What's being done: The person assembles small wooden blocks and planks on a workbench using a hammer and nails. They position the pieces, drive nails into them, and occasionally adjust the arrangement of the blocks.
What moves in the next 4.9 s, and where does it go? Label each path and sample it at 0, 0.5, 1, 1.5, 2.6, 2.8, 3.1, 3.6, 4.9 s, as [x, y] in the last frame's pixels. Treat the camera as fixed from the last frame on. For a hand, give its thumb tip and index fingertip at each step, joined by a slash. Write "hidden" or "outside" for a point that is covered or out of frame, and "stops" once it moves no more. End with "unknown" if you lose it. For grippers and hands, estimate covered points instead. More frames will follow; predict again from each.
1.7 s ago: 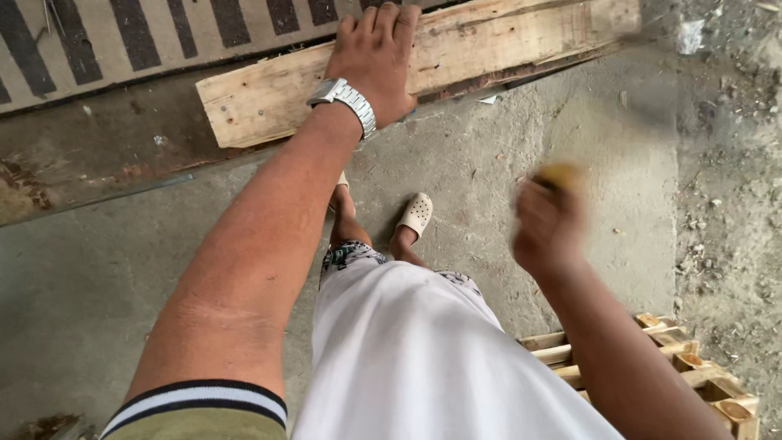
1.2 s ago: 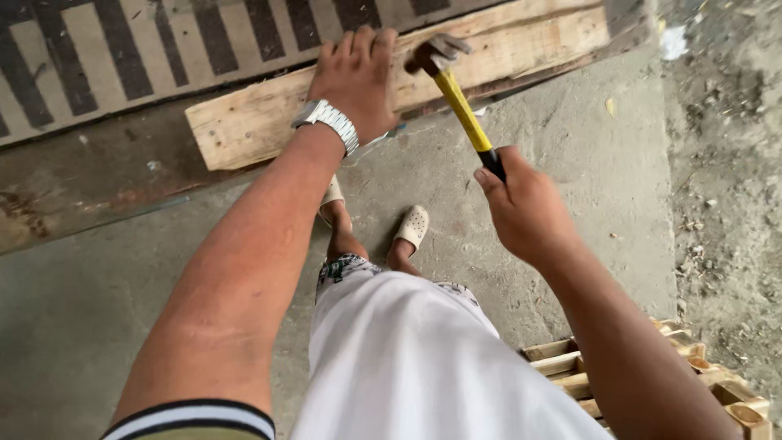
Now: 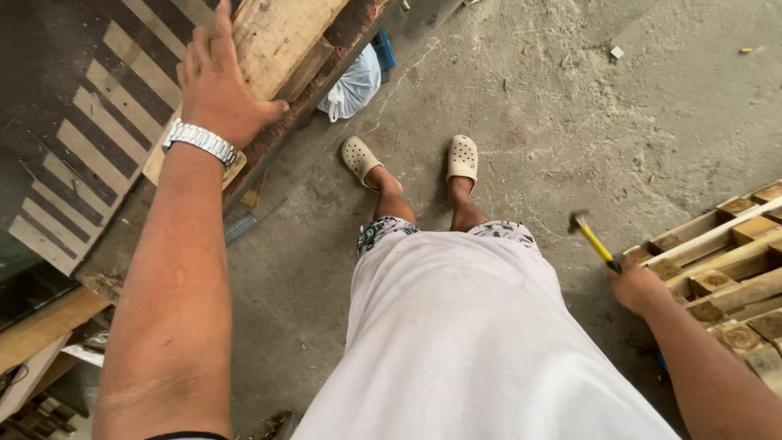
yellow-handled claw hammer: [595, 241] [567, 211] [539, 197] [503, 209] [332, 129] [324, 124] [301, 114] [309, 98] [295, 105]
pale plank with blocks nailed on: [283, 37] [283, 28] outside [239, 12] stops
left hand: [284, 109]/[219, 4] [286, 103]/[227, 3] [310, 92]/outside [64, 175]/[52, 170] [254, 47]/[258, 43] [259, 49]/[263, 43] [266, 51]/[267, 45] [269, 74]/[232, 6] [269, 119]/[218, 31]
right hand: [594, 262]/[613, 261] [567, 238]/[581, 246] [538, 224]/[552, 230] [497, 240]/[509, 246] [334, 204]/[355, 194] [299, 198]/[326, 183] [310, 183]/[333, 173] [313, 194]/[331, 186] [318, 176]/[339, 176]

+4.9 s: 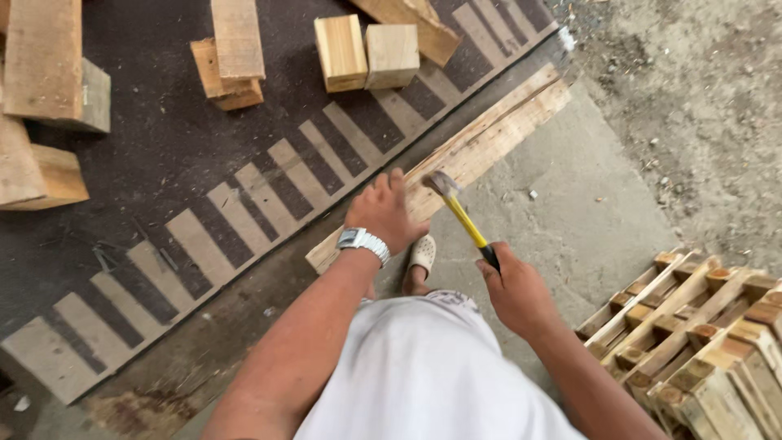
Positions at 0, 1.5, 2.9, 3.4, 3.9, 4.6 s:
yellow-handled claw hammer: [464, 220] [519, 296] hidden hidden hidden [503, 115]
pale plank with blocks nailed on: [442, 171] [441, 138] [429, 141] [155, 58] outside outside
reddish-brown wooden block: [226, 82] [226, 82] [226, 82] [226, 82] [226, 82] [248, 125]
left hand: [427, 228]/[392, 170] [397, 199]/[374, 143] [378, 215]/[347, 160] [193, 190]/[95, 152] [0, 25]/outside [273, 143]/[215, 111]
right hand: [487, 266]/[496, 266] [521, 322]/[524, 318] [534, 281]/[539, 283] unknown

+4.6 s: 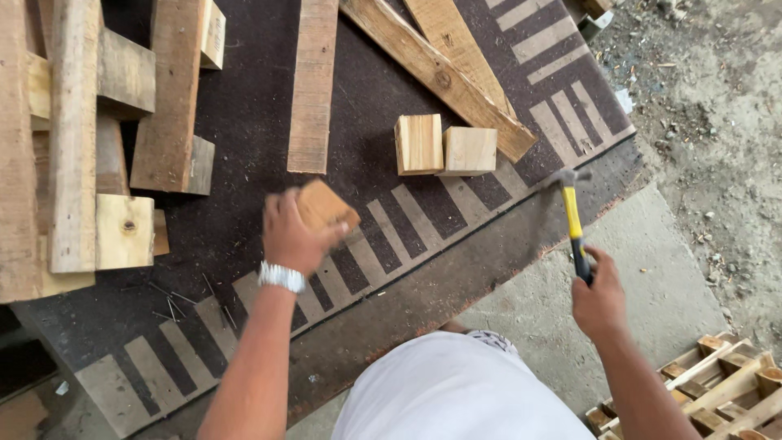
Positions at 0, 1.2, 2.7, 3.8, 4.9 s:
yellow-handled claw hammer: [573, 220] [568, 204] stops
reddish-brown wooden block: [325, 208] [469, 290] stops
greyish pale wooden block: [469, 150] [509, 253] [511, 263] [509, 247] [522, 245]
left hand: [347, 231]/[298, 194] [490, 313]/[449, 262] [497, 303]/[469, 251] stops
right hand: [576, 277]/[590, 248] [517, 251]/[500, 224] [527, 285]/[486, 240] [520, 266]/[498, 218] [546, 281]/[542, 212]

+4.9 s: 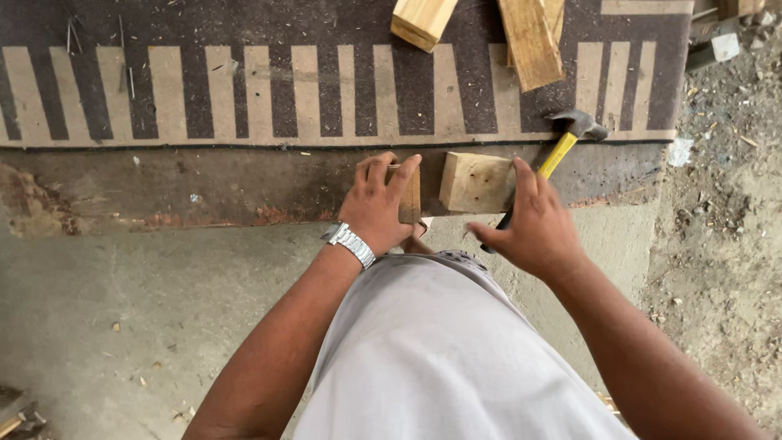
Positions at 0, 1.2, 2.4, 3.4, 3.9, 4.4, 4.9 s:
greyish pale wooden block: [477, 182] [454, 194] [453, 193] [453, 193] [453, 193] [453, 193] [474, 190]
yellow striped-grain wooden block: [423, 20] [423, 20] [423, 20] [340, 199] [355, 184] [353, 184] [289, 202]
left hand: [416, 232]/[417, 156] [424, 233]/[429, 162] [439, 159]/[419, 73] [370, 224]/[305, 176] [375, 208]/[325, 149] [368, 229]/[328, 147] [303, 231]/[254, 157]
right hand: [476, 228]/[518, 157] [468, 229]/[453, 163] [523, 223]/[529, 183] [505, 209]/[522, 177] [505, 209]/[524, 175] [497, 217]/[529, 165] [479, 226]/[479, 157]

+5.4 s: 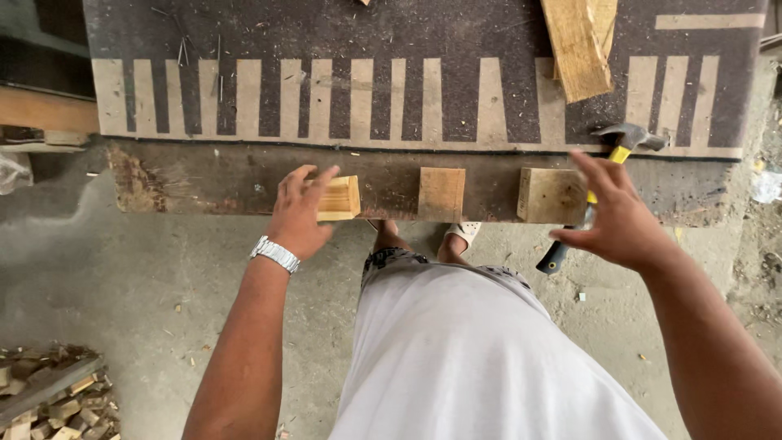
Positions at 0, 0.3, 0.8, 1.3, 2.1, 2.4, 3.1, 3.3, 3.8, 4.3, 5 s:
yellow-handled claw hammer: [604, 181] [604, 181] [633, 174] [384, 225] [373, 262] [411, 237] [396, 244] [404, 250] [460, 290] [509, 310] [672, 213]
yellow striped-grain wooden block: [334, 198] [331, 197] [340, 186] [348, 183] [350, 187] [322, 179] [317, 205] [334, 198] [347, 185] [399, 190] [409, 195]
left hand: [333, 227]/[323, 166] [345, 204]/[303, 173] [340, 213]/[317, 164] [357, 212]/[331, 164] [358, 215]/[336, 167] [331, 199]/[317, 168] [322, 236]/[318, 210] [326, 203]/[320, 178] [361, 224]/[333, 152] [396, 224]/[408, 151] [414, 229]/[425, 158]
right hand: [568, 232]/[584, 161] [589, 229]/[608, 213] [602, 229]/[634, 210] [427, 271]/[436, 267] [387, 272]/[402, 270] [423, 278]/[426, 290] [416, 288]/[422, 303] [421, 292]/[425, 306] [461, 330]/[459, 340] [501, 346]/[498, 356] [662, 262]/[677, 255]

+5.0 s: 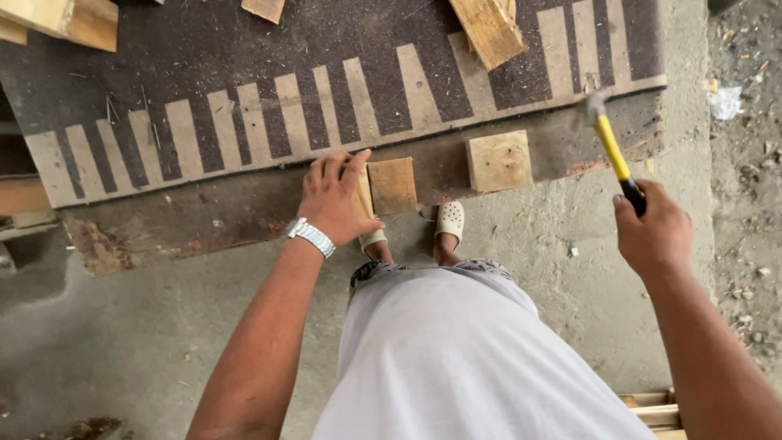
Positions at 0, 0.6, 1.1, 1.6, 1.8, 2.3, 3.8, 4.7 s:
yellow-handled claw hammer: [612, 149] [587, 109] [593, 122] stops
reddish-brown wooden block: [392, 186] [392, 186] [406, 190] [397, 188] [397, 188] [397, 188] [369, 269] [523, 163]
greyish pale wooden block: [499, 161] [499, 161] [499, 161] [499, 161] [498, 159] [506, 157] [398, 184] [396, 186]
yellow striped-grain wooden block: [358, 193] [294, 200] [295, 203] [295, 203] [292, 210] [266, 225] [267, 224] [283, 222]
left hand: [374, 224]/[364, 153] [364, 209]/[307, 150] [399, 224]/[398, 161] [316, 190]/[262, 152] [308, 199]/[247, 177] [282, 212]/[226, 201] [374, 297]/[345, 254] [278, 251]/[265, 202]
right hand: [617, 198]/[632, 188] [590, 164]/[605, 120] [576, 171]/[583, 138] [529, 200]/[534, 132] [506, 199]/[489, 123] [520, 193]/[498, 129] [409, 222]/[371, 154] [536, 185]/[524, 134]

